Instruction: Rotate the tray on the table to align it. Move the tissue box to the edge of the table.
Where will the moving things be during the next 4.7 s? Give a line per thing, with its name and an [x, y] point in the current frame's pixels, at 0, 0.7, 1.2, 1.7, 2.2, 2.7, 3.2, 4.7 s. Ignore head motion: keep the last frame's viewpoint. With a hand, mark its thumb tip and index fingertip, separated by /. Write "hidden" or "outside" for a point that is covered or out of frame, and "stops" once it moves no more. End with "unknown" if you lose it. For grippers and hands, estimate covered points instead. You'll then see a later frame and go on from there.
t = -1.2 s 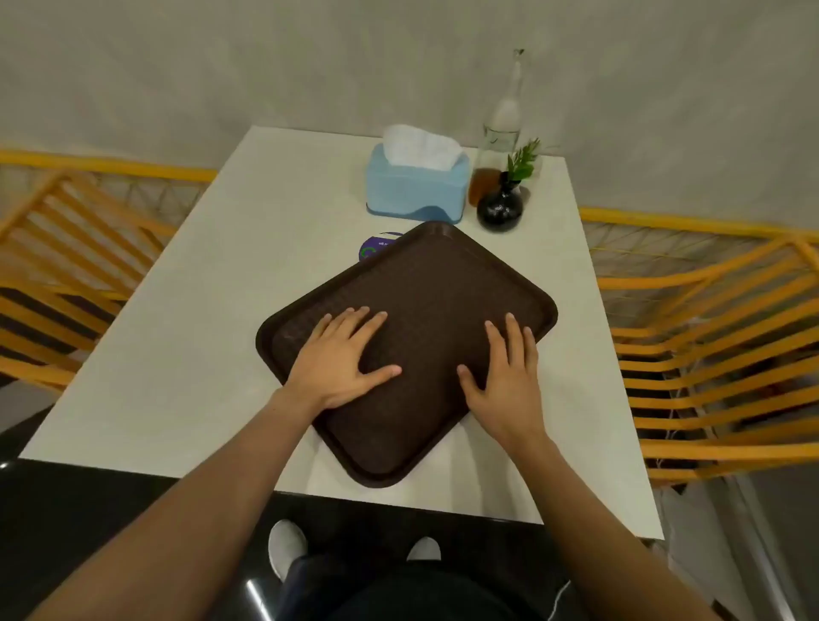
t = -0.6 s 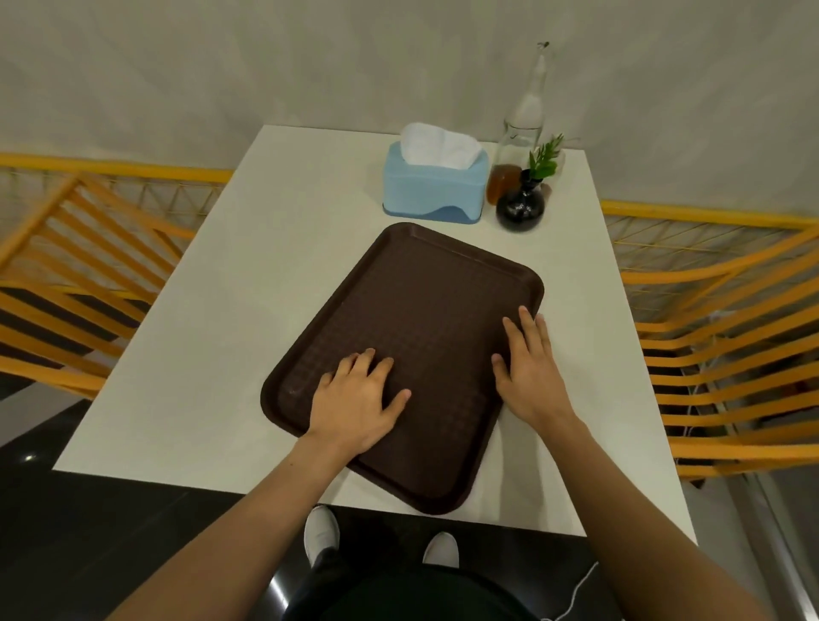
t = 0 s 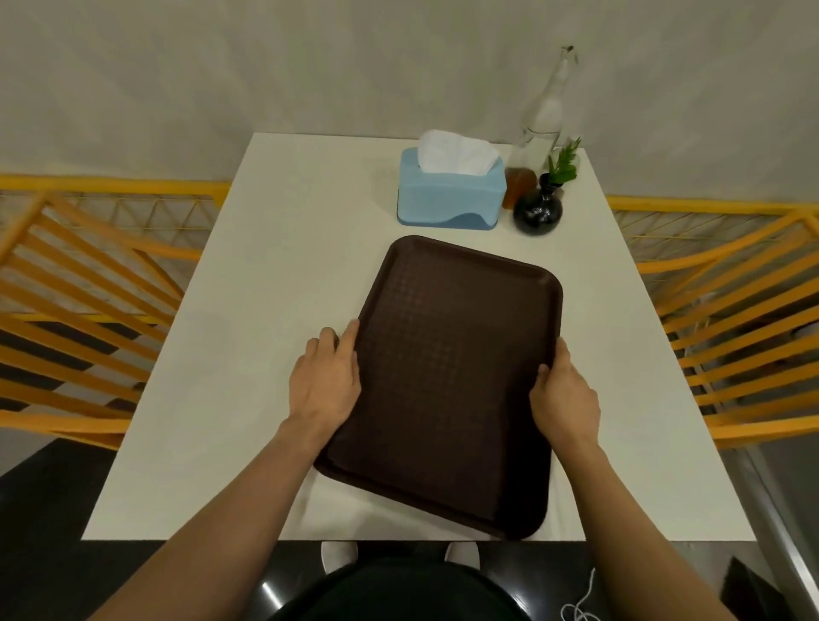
dark brown plastic tray: [450, 371] [362, 365] [330, 353] [306, 354] [278, 336] [296, 338] [297, 339] [292, 307]
left hand: [354, 353]/[349, 322] [257, 376]/[248, 348] [217, 366]/[208, 350] [221, 372]/[190, 335] [194, 353]/[166, 314] [213, 353]/[183, 314] [213, 354]/[185, 316] [346, 226]/[336, 208]
right hand: [547, 367]/[562, 338] [452, 339]/[465, 310] [408, 319]/[427, 291] [376, 355]/[406, 319] [342, 344]/[378, 308] [360, 348]/[394, 313] [361, 350]/[395, 316] [466, 260]/[491, 235]

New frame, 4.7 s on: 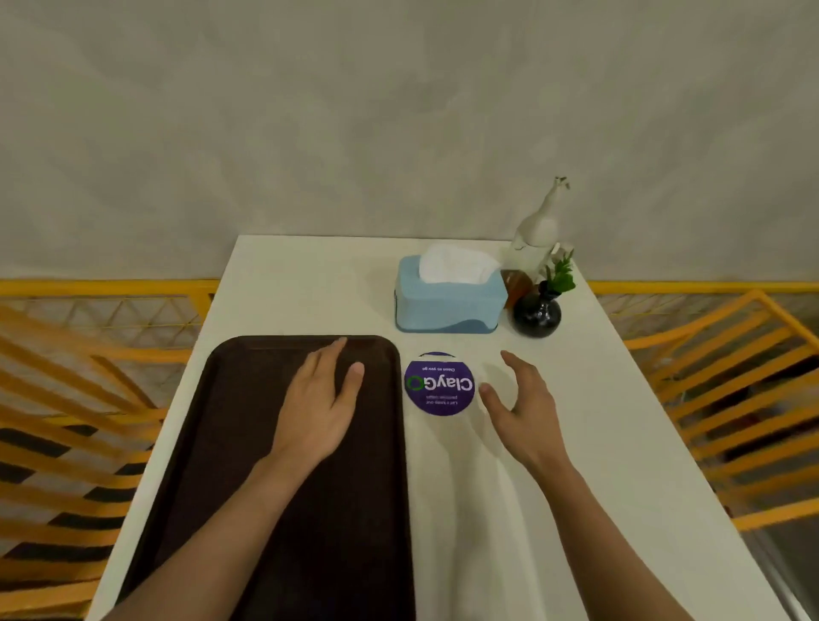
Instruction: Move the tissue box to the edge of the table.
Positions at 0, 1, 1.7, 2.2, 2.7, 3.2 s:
light blue tissue box: [450, 292] [449, 292] [350, 257] [282, 253] [275, 255] [277, 238]
left hand: [357, 362]/[341, 336] [438, 319]/[408, 290] [334, 284]/[303, 255] [254, 281]/[234, 251] [253, 279]/[229, 250] [247, 268]/[225, 240]
right hand: [482, 384]/[503, 353] [479, 327]/[496, 296] [385, 283]/[402, 255] [310, 276]/[333, 254] [299, 275]/[320, 255] [301, 266]/[318, 250]

